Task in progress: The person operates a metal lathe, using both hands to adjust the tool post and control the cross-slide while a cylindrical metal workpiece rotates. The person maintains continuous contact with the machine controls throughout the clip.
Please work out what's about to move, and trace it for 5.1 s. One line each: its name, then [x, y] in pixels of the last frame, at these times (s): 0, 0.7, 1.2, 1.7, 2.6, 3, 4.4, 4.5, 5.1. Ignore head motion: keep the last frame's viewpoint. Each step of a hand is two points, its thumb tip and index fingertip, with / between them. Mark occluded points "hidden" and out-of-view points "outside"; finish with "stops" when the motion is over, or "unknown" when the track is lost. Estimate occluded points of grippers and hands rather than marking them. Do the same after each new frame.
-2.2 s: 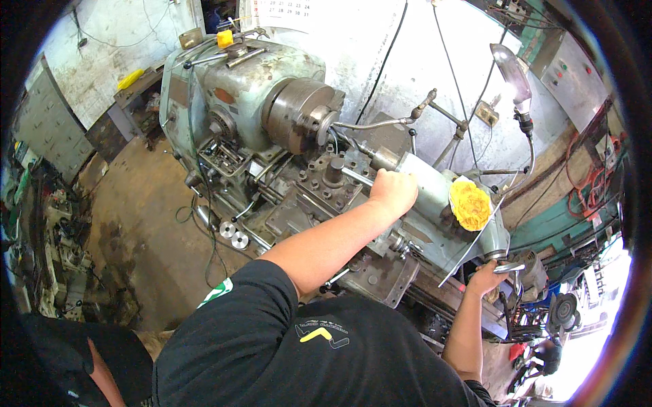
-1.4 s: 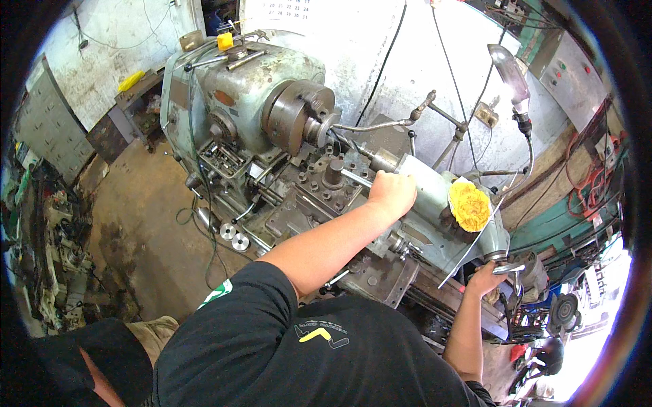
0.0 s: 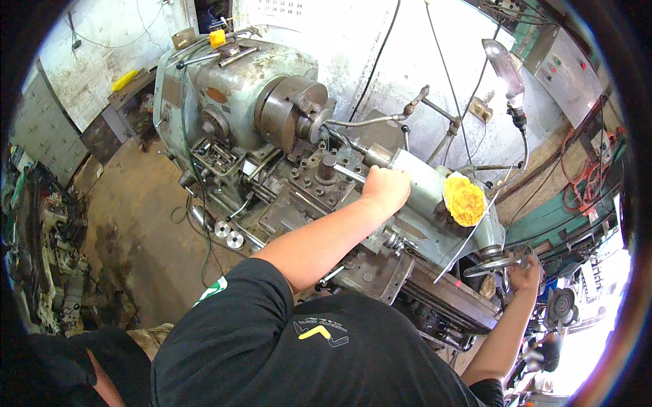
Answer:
right hand: [526, 254]/[519, 251] [521, 250]/[515, 251] [519, 253]/[512, 249] [518, 251]/[511, 252] [496, 256]/[513, 259] [495, 255]/[511, 259] [522, 262]/[513, 257] [525, 252]/[512, 252] [512, 250]/[506, 252]

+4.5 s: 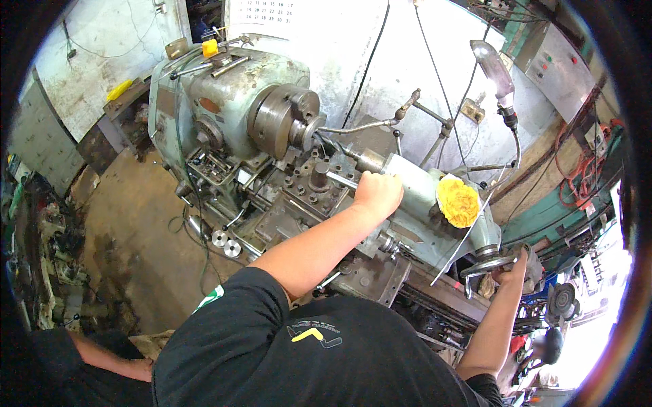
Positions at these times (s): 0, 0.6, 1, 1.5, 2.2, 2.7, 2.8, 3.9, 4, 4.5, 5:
left hand: [399, 186]/[391, 188] [400, 186]/[392, 187] [400, 185]/[392, 187] [400, 186]/[391, 186] [398, 186]/[390, 189] [390, 180]/[378, 180] [389, 179]/[376, 179] [373, 173]/[361, 173] stops
right hand: [522, 250]/[509, 251] [509, 248]/[503, 251] [506, 249]/[504, 250] [505, 250]/[501, 250] [499, 253]/[504, 253] [478, 254]/[499, 261] [475, 255]/[498, 260] [480, 245]/[487, 247] stops

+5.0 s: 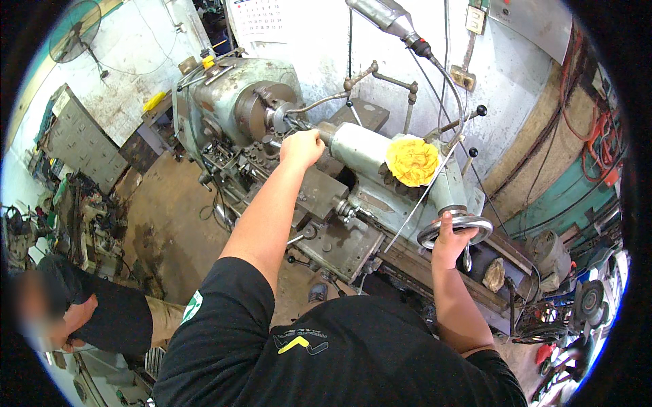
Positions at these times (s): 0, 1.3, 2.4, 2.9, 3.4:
left hand: [320, 141]/[314, 142] [290, 319]/[289, 315] [312, 300]/[309, 293] [308, 307]/[310, 298] [283, 315]/[289, 305]
right hand: [444, 212]/[468, 213] [421, 222]/[455, 219] [429, 229]/[444, 223] [432, 226]/[445, 221] [432, 226]/[447, 218]

